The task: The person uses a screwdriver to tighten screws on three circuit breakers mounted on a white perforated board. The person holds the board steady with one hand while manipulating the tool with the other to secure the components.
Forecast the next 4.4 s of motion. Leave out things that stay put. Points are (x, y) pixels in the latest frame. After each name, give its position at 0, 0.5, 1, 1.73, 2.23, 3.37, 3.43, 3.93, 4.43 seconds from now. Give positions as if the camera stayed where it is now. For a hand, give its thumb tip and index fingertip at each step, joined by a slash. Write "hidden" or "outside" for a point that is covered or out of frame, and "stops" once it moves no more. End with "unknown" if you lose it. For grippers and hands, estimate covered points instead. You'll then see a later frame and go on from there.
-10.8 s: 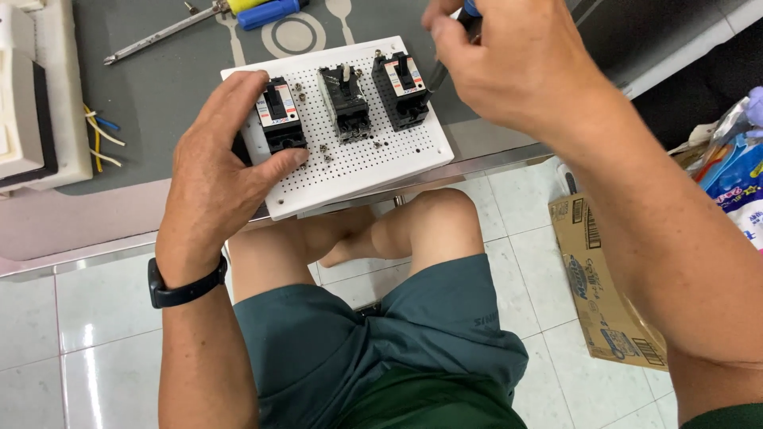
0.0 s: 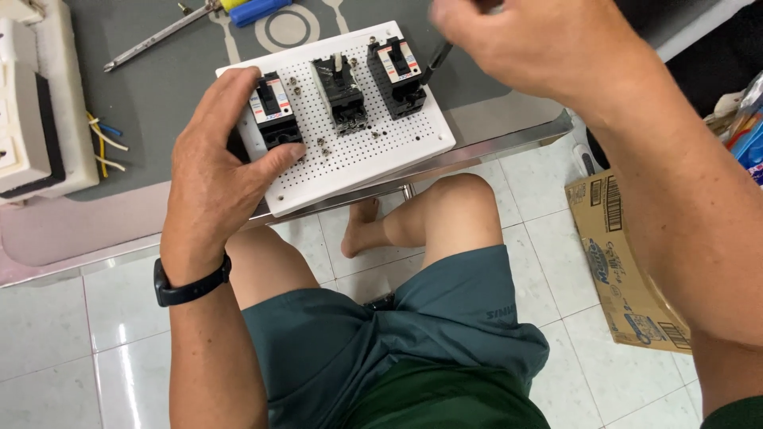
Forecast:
blue and black screwdriver: hidden (469, 13) (471, 10) (474, 4) (464, 10) (475, 2) (476, 2) (479, 0) (461, 32)

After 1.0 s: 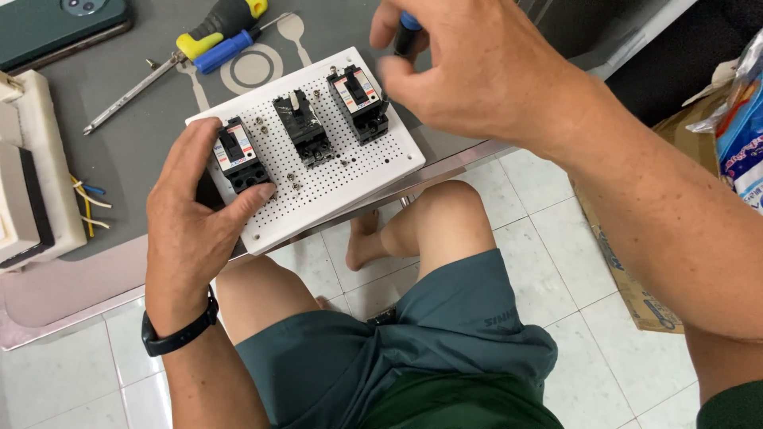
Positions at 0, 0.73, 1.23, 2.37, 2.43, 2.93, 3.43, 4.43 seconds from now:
blue and black screwdriver: (404, 40) (403, 37) (392, 45) (403, 35) (404, 34) (408, 32) (390, 67) (369, 86)
right hand: (389, 66)/(390, 51) (385, 30)/outside (391, 66)/outside unknown

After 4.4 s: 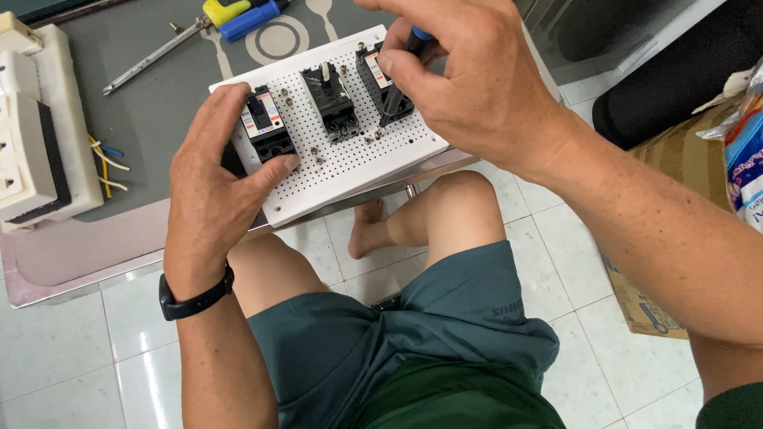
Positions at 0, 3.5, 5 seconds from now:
blue and black screwdriver: (411, 54) (394, 64) (402, 65)
left hand: (291, 157)/(246, 87) (265, 142)/(237, 107) (301, 149)/(241, 86)
right hand: (388, 52)/(361, 4) (395, 76)/(397, 59) (400, 72)/(394, 57)

